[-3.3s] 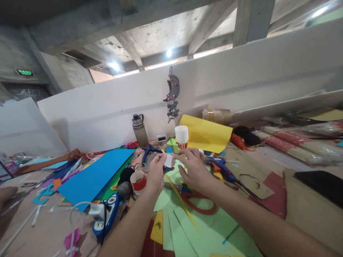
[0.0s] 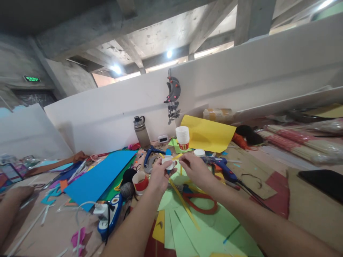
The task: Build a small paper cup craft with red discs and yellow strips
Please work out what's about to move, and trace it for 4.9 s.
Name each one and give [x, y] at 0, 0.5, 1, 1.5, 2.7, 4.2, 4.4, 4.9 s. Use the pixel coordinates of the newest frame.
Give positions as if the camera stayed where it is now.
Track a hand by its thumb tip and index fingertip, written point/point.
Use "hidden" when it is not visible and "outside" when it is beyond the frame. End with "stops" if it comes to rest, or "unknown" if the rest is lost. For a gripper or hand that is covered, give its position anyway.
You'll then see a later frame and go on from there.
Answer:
small white cup craft with red disc: [169, 165] [168, 166] [170, 165] [170, 164] [174, 164] [161, 163] [158, 161] [156, 163]
red-handled scissors: [192, 198] [192, 198] [192, 198] [192, 198] [192, 198] [189, 198] [188, 192] [204, 181]
short yellow paper strip: [178, 158] [178, 157] [179, 156] [178, 157] [179, 156] [169, 155] [165, 154] [162, 157]
left hand: [172, 160]/[169, 157] [173, 162]/[167, 159] [176, 162]/[173, 157] [169, 166]/[175, 155] [173, 161]/[170, 153] [161, 155]/[162, 156] [159, 154]/[160, 155] [158, 156]/[159, 156]
right hand: [181, 160]/[180, 163] [178, 165]/[176, 166] [176, 161]/[177, 159] [181, 155]/[180, 157] [178, 164]/[181, 154] [200, 198]/[189, 190] [199, 187]/[187, 182] [203, 180]/[197, 171]

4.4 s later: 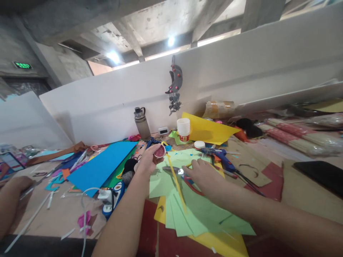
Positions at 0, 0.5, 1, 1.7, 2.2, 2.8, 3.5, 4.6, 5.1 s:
small white cup craft with red disc: [159, 151] [157, 153] [158, 154] [163, 157] [163, 157] [163, 158] [163, 158] [159, 163] [158, 163]
red-handled scissors: [188, 180] [204, 169] [203, 169] [202, 169] [202, 169] [202, 169] [202, 170] [204, 173] [204, 172]
short yellow paper strip: [166, 145] [162, 147] [172, 143] [175, 145] [174, 146] [174, 146] [174, 147] [184, 151] [184, 151]
left hand: [160, 145]/[161, 146] [159, 146]/[160, 146] [160, 147]/[163, 147] [166, 150]/[169, 151] [167, 150]/[170, 151] [167, 151]/[170, 151] [166, 150]/[170, 150] [163, 157]/[168, 156] [162, 157]/[167, 157]
right hand: [198, 176]/[186, 170] [202, 169]/[197, 161] unknown

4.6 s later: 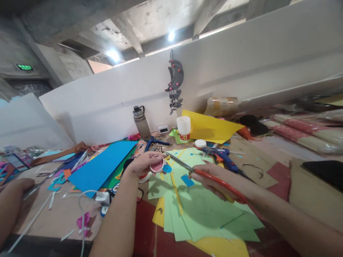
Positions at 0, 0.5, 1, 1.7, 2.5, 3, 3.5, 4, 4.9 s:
small white cup craft with red disc: [157, 164] [156, 164] [155, 166] [155, 166] [158, 154] [167, 153] [169, 154] stops
left hand: [161, 158]/[166, 157] [160, 158]/[166, 158] [159, 160]/[164, 159] [159, 161]/[163, 159] [159, 147]/[163, 144] [168, 147]/[170, 145] stops
right hand: [191, 173]/[203, 183] [192, 175]/[205, 184] [193, 180]/[204, 185] [193, 177]/[206, 185] [188, 168]/[192, 172] [189, 168]/[194, 177] stops

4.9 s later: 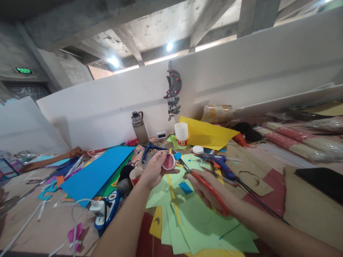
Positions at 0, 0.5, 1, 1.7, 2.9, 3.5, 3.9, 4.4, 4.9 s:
small white cup craft with red disc: [169, 161] [169, 162] [163, 157] [159, 151] [157, 150] [167, 151] [175, 150] [169, 158] [159, 154]
red-handled scissors: [198, 179] [199, 180] [198, 178] [207, 191] [209, 196] stops
left hand: [167, 153]/[170, 153] [167, 153]/[171, 155] [160, 151]/[161, 152] [155, 152]/[154, 151] [154, 150]/[153, 151] [163, 153]/[162, 146] [162, 151]/[165, 150] [165, 153]/[165, 152] [157, 148]/[159, 149]
right hand: [187, 174]/[194, 185] [187, 176]/[193, 185] [194, 177]/[196, 178] [213, 194]/[206, 186] [176, 163]/[175, 160] [177, 148]/[174, 150] [179, 152]/[177, 147] [179, 158]/[173, 150] [176, 173]/[176, 176]

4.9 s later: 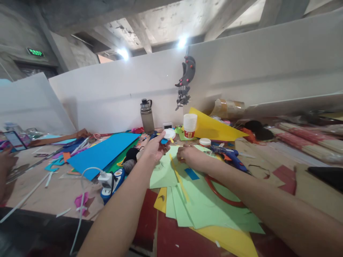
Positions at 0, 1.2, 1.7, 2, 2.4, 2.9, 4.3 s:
small white cup craft with red disc: [168, 135] [178, 153] [177, 160] stops
short yellow paper strip: [177, 158] [200, 146] [203, 149] [196, 146] [186, 144] [180, 139] [179, 136]
left hand: [166, 131]/[166, 134] [179, 148]/[178, 150] [179, 153]/[174, 152] [186, 138]/[186, 141] [181, 138]/[179, 141] [171, 131]/[176, 133] [180, 138]/[180, 141]
right hand: [181, 159]/[182, 161] [193, 140]/[197, 142] [194, 138]/[197, 140] [190, 140]/[193, 142] [186, 147]/[186, 148] [187, 144]/[187, 147] [184, 143]/[185, 149]

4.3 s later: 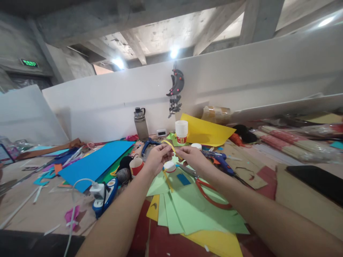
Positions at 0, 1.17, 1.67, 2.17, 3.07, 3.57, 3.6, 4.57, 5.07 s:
red-handled scissors: [203, 184] [203, 185] [200, 175] [198, 164] [195, 173] stops
short yellow paper strip: [170, 144] [169, 149] [165, 146] [165, 146] [162, 146] stops
left hand: [171, 146]/[172, 149] [168, 145]/[166, 148] [164, 143]/[162, 145] stops
right hand: [175, 151]/[176, 156] [198, 169]/[199, 172] unknown

